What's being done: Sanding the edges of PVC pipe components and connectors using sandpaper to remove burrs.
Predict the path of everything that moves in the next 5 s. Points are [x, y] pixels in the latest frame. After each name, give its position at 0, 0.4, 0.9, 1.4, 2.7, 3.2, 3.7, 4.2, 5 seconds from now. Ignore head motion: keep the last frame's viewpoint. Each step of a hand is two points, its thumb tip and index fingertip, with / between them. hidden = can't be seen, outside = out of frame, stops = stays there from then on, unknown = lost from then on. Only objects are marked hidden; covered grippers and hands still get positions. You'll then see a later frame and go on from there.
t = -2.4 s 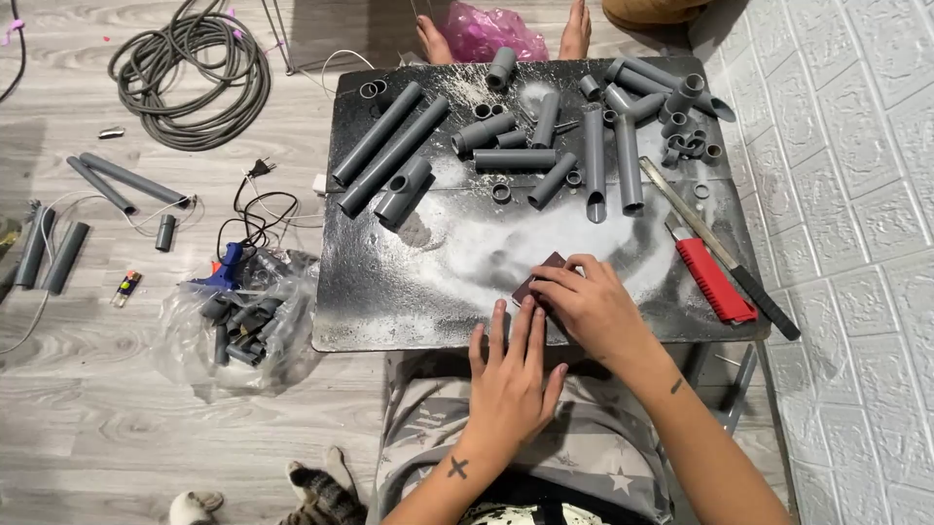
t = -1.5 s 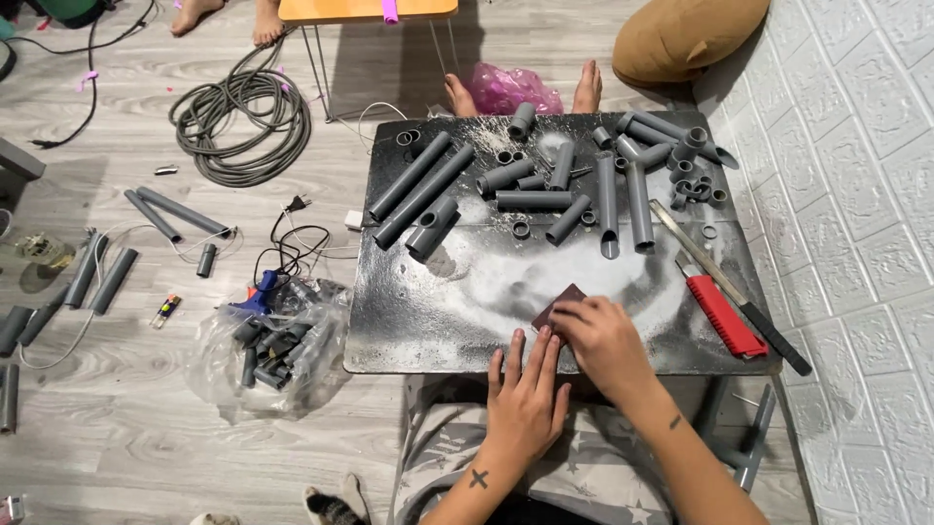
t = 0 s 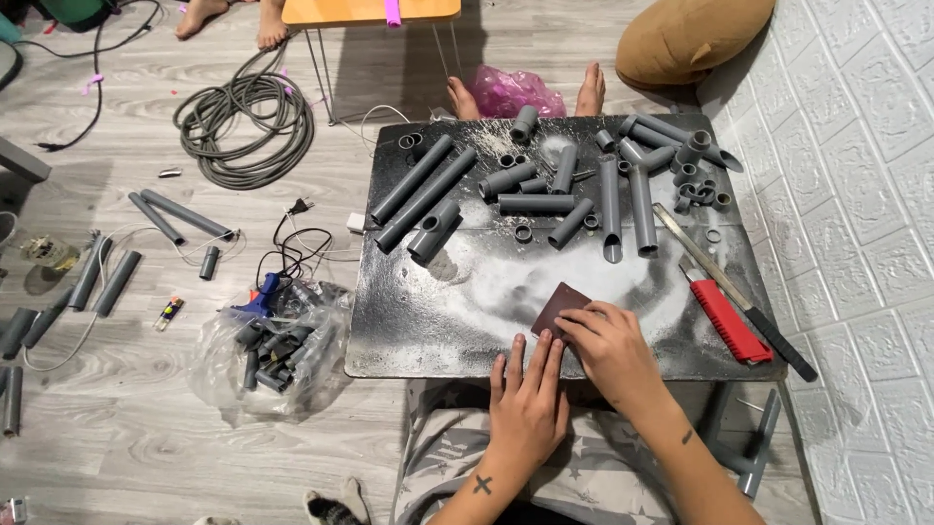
dark brown sandpaper piece: [559, 309] [563, 312] [564, 312] [563, 318] [642, 356] [600, 361] [576, 322] stops
short gray PVC ring: hidden hidden hidden hidden [692, 417] [670, 393] [647, 390] [631, 397] [621, 414]
left hand: [560, 391]/[555, 341] [560, 395]/[557, 343] [560, 396]/[559, 345] [559, 397]/[556, 345] [600, 396]/[628, 349] [566, 378]/[586, 355] [613, 402]/[622, 384] [628, 402]/[624, 393] [581, 402]/[599, 420]
right hand: [573, 343]/[561, 321] [580, 337]/[566, 317] [567, 331]/[550, 312] [589, 303]/[580, 286] [689, 438]/[716, 418] [672, 417]/[692, 397] [651, 405]/[659, 382] [630, 415]/[636, 388] [626, 430]/[630, 402]

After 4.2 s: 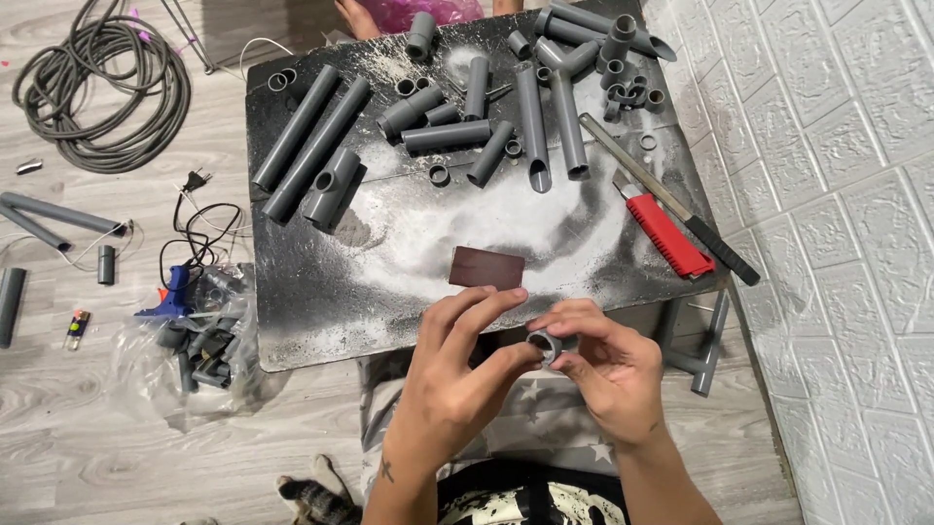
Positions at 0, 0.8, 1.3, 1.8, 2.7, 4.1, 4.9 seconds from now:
dark brown sandpaper piece: [486, 268] [486, 268] [486, 268] [486, 268] [486, 268] [466, 265] [491, 277]
short gray PVC ring: [543, 347] [535, 367] [527, 359] [520, 364] [519, 355] hidden [547, 335]
left hand: [538, 356]/[531, 348] [476, 375]/[507, 382] [533, 387]/[530, 369] [513, 373]/[504, 347] [517, 380]/[518, 359] [499, 315]/[464, 278] [474, 297]/[487, 247]
right hand: [548, 362]/[549, 335] [541, 383]/[543, 352] [536, 377]/[541, 348] [525, 383]/[524, 353] [535, 363]/[528, 341] [473, 273]/[463, 271] [553, 338]/[561, 331]

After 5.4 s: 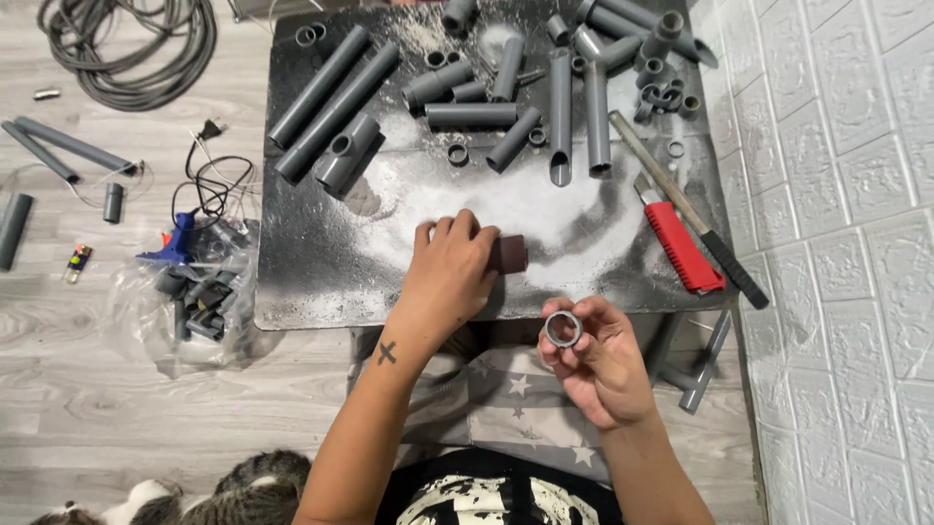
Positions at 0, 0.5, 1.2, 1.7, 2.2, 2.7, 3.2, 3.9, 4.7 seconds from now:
dark brown sandpaper piece: [505, 254] [531, 253] [513, 255] [507, 255] [512, 265] [492, 270] [508, 260] [521, 270] [348, 210]
short gray PVC ring: [563, 328] [543, 269] [518, 272] [500, 273] [517, 265] [515, 266] [497, 276] [515, 270] [543, 319]
left hand: [489, 276]/[490, 235] [512, 271]/[537, 218] [493, 309]/[507, 251] [485, 313]/[501, 254] [492, 310]/[517, 251] [479, 308]/[500, 248] [485, 313]/[508, 257] [497, 319]/[523, 262] [373, 274]/[318, 166]
right hand: [579, 340]/[578, 311] [535, 277]/[543, 262] [524, 287]/[500, 281] [506, 283]/[479, 284] [515, 282]/[500, 274] [532, 285]/[500, 278] [503, 300]/[485, 292] [523, 282]/[503, 282] [540, 334]/[557, 311]

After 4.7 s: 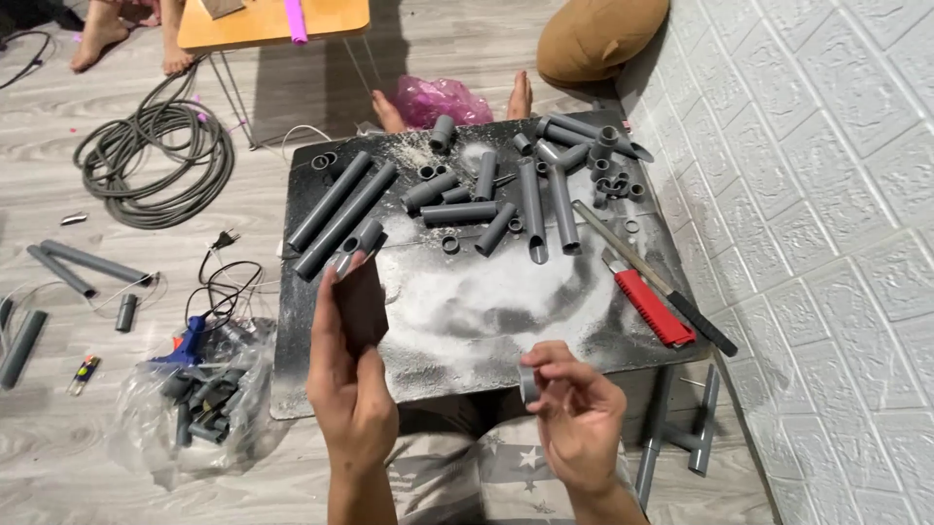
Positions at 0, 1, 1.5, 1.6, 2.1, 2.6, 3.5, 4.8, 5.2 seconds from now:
dark brown sandpaper piece: [360, 302] [504, 359] [497, 347] [501, 354] [505, 351] [498, 362] [484, 360] stops
short gray PVC ring: [528, 385] [512, 369] [506, 367] [507, 361] [504, 360] [508, 346] [498, 355] stops
left hand: [379, 355]/[337, 270] [506, 420]/[502, 336] [499, 408]/[496, 332] [499, 416]/[500, 333] [495, 408]/[497, 337] [487, 412]/[495, 338] [477, 405]/[479, 341] stops
right hand: [527, 399]/[539, 375] [510, 395]/[516, 375] [507, 391]/[501, 374] [515, 384]/[500, 370] [520, 376]/[497, 369] [518, 374]/[500, 356] [512, 380]/[491, 369] [505, 380]/[485, 373] [511, 376]/[488, 373]

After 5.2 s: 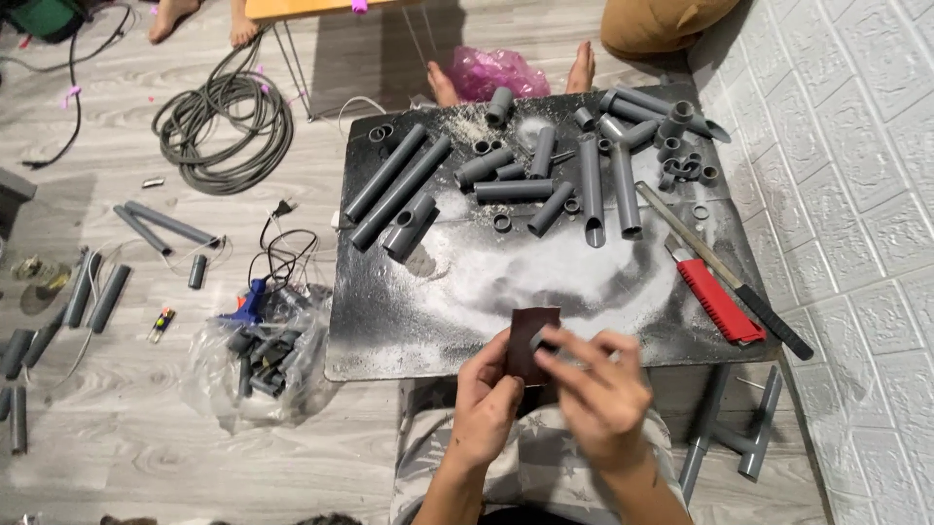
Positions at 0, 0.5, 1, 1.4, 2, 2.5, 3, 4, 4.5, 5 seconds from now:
dark brown sandpaper piece: [530, 341] [546, 330] [541, 347] [541, 339] [534, 335] [542, 345] [540, 355] [542, 338] [552, 330] [560, 335]
short gray PVC ring: [544, 344] [541, 347] [548, 338] [537, 344] [535, 349] [544, 351] [548, 343] [552, 347] [560, 339] [564, 347]
left hand: [518, 386]/[529, 327] [532, 383]/[540, 327] [532, 391]/[549, 336] [531, 388]/[545, 333] [521, 387]/[535, 329] [534, 392]/[555, 343] [534, 390]/[549, 339] [534, 385]/[551, 329] [546, 390]/[555, 305] [549, 388]/[566, 312]
right hand: [560, 363]/[537, 358] [549, 367]/[533, 358] [555, 351]/[540, 351] [548, 355]/[528, 359] [542, 368]/[527, 363] [546, 361]/[551, 343] [556, 356]/[549, 346] [559, 363]/[549, 358] [558, 358]/[560, 340] [559, 360]/[567, 341]

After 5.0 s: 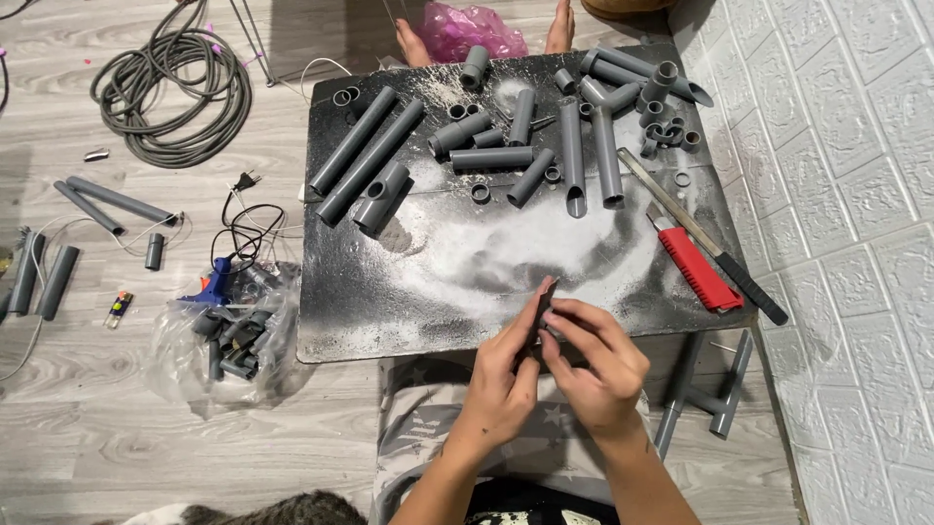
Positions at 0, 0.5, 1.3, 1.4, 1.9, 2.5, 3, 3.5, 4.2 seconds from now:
left hand: [531, 365]/[547, 286] [529, 363]/[543, 282] [534, 362]/[556, 330] [524, 368]/[548, 302] [522, 374]/[547, 294] [533, 357]/[551, 290] [526, 363]/[551, 296] [521, 365]/[549, 289] [522, 371]/[552, 304]

